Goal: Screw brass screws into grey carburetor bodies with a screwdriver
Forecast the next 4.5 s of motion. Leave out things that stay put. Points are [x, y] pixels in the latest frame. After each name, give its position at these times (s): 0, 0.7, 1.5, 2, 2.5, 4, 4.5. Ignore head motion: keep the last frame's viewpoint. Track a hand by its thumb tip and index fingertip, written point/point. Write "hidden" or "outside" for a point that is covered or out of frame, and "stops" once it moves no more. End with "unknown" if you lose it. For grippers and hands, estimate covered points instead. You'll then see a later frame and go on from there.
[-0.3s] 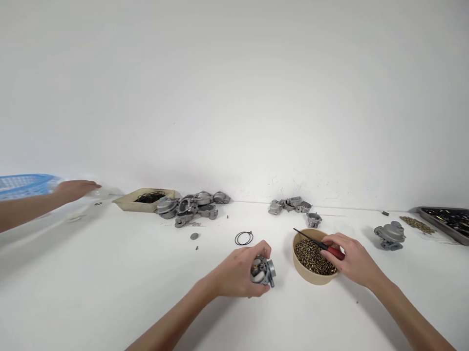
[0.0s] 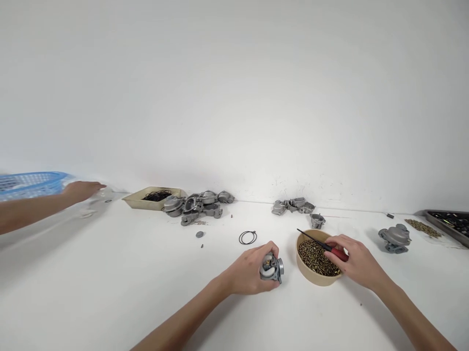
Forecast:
grey carburetor body with white float: [271, 268] [261, 271] [252, 275] [249, 278] [245, 283] [239, 286] [239, 288]
grey domed carburetor cover: [298, 203] [298, 203] [297, 200] [299, 188] [288, 228] [265, 247] [259, 255]
left hand: [274, 285]/[273, 261] [278, 282]/[276, 259] [279, 276]/[277, 265] [276, 293]/[274, 259] [266, 289]/[269, 251] [262, 261]/[271, 246] [258, 266]/[269, 253]
right hand: [326, 249]/[323, 247] [332, 230]/[332, 230] [296, 202]/[298, 197] [300, 191]/[304, 191] [299, 233]/[285, 219] [290, 248]/[263, 252] [277, 252]/[257, 259]

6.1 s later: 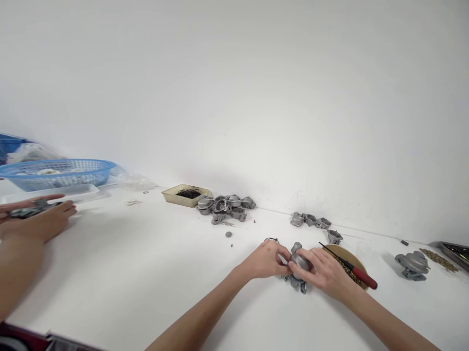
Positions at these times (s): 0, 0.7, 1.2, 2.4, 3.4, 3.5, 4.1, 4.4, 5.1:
grey domed carburetor cover: [300, 259] [296, 265] [298, 267] [303, 272] stops
red-handled screwdriver: [351, 267] [351, 267] [346, 257] [364, 250] [364, 249] [364, 249] [368, 253] [363, 259] [357, 265]
small brass screw: hidden hidden hidden hidden hidden hidden [331, 256] [321, 268] [316, 276]
left hand: [289, 271]/[292, 269] [295, 294]/[296, 247] [295, 290]/[298, 254] [298, 290]/[302, 252] [298, 290]/[300, 247] [299, 292]/[299, 248] [307, 296]/[304, 255] stops
right hand: [305, 258]/[292, 263] [301, 264]/[289, 268] [349, 252]/[335, 247] [369, 250]/[368, 252] [368, 248]/[367, 251] [369, 248]/[368, 251] [373, 250]/[375, 254] [369, 253]/[370, 258] [362, 257]/[363, 264]

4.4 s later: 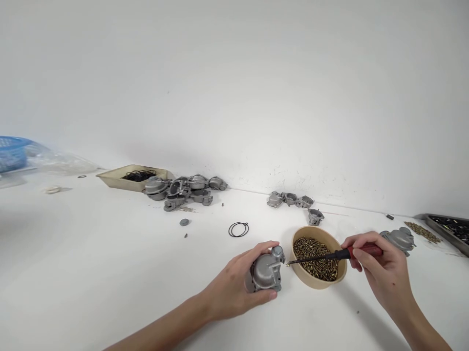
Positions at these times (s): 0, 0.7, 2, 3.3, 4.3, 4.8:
red-handled screwdriver: [343, 253] [333, 263] [333, 237] [297, 243] [292, 247] [325, 221]
small brass screw: [288, 264] [279, 277] [292, 271] [278, 284] [280, 286] hidden
right hand: [351, 245]/[352, 251] [342, 251]/[343, 259] [344, 220]/[349, 204] [300, 226]/[295, 190] [293, 245]/[285, 216] [320, 214]/[330, 190]

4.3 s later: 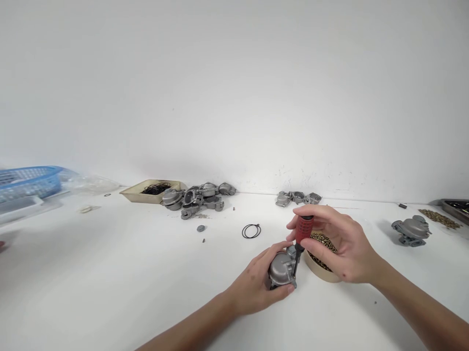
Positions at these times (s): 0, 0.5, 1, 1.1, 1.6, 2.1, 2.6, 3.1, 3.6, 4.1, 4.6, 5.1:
red-handled screwdriver: [300, 243] [330, 216] [333, 209] [334, 209] [336, 215] [336, 216] [341, 214] [345, 234] [320, 269] [331, 263] [355, 246] [360, 248]
small brass screw: hidden hidden hidden hidden hidden hidden [341, 251] [334, 286] [317, 324] [313, 331] hidden hidden
left hand: [294, 287]/[291, 245] [289, 295]/[286, 239] [276, 269]/[280, 246] [276, 268]/[280, 246] [279, 283]/[288, 257] [281, 282]/[288, 260] [285, 283]/[287, 256] outside/[321, 332] [316, 324]/[315, 320] [316, 341]/[313, 341] [268, 275]/[284, 284] [279, 292]/[284, 295]
right hand: [303, 240]/[292, 214] [326, 210]/[334, 186] [325, 200]/[327, 190] [327, 200]/[327, 189] [326, 204]/[321, 193] [326, 205]/[321, 194] [331, 200]/[326, 189] [336, 219]/[329, 196] [309, 260]/[293, 234] [323, 256]/[310, 222] [355, 226]/[355, 211] [361, 230]/[360, 214]

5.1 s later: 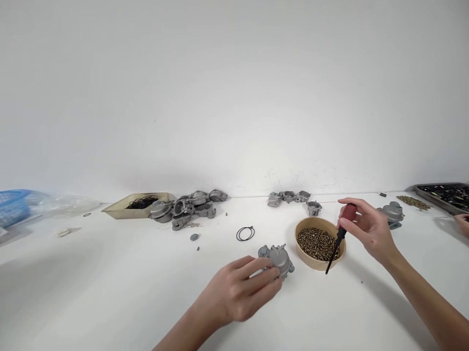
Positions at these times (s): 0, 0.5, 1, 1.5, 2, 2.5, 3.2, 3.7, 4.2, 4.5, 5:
red-handled screwdriver: [341, 233] [342, 236] [342, 234] [343, 234] [341, 221] [317, 203] [290, 222] [287, 223] [285, 232] stops
left hand: [271, 280]/[277, 283] [271, 280]/[271, 290] [272, 279]/[272, 288] [274, 277]/[281, 284] [280, 271]/[284, 264] [270, 273]/[282, 277] [268, 274]/[280, 279] [274, 273]/[283, 270] [278, 276]/[283, 263] stops
right hand: [341, 217]/[339, 204] [342, 221]/[339, 206] [341, 219]/[340, 206] [342, 220]/[339, 206] [346, 210]/[350, 193] [313, 193]/[317, 172] [285, 211]/[280, 194] [285, 214]/[275, 195] [287, 226]/[268, 205] [285, 226]/[267, 206] [282, 229]/[269, 208]

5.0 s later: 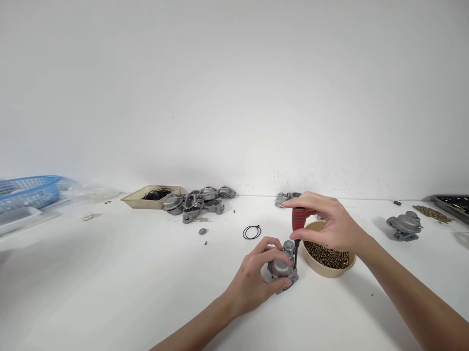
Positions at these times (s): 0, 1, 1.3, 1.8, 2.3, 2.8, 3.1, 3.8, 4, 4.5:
red-handled screwdriver: [297, 236] [301, 241] [300, 235] [298, 235] [311, 226] [292, 239] [290, 240] [292, 246] [290, 243] [286, 246]
left hand: [283, 279]/[290, 268] [285, 278]/[290, 269] [285, 274]/[290, 266] [287, 278]/[287, 251] [277, 285]/[285, 248] [282, 287]/[287, 251] [283, 287]/[286, 250] [286, 282]/[287, 246] [286, 280]/[288, 245] [287, 279]/[286, 248]
right hand: [293, 232]/[282, 209] [301, 237]/[286, 223] [295, 226]/[289, 209] [296, 224]/[285, 211] [312, 213]/[309, 194] [292, 227]/[286, 205] [287, 228]/[281, 207] [290, 242]/[279, 219] [292, 237]/[278, 209] [285, 244]/[269, 222]

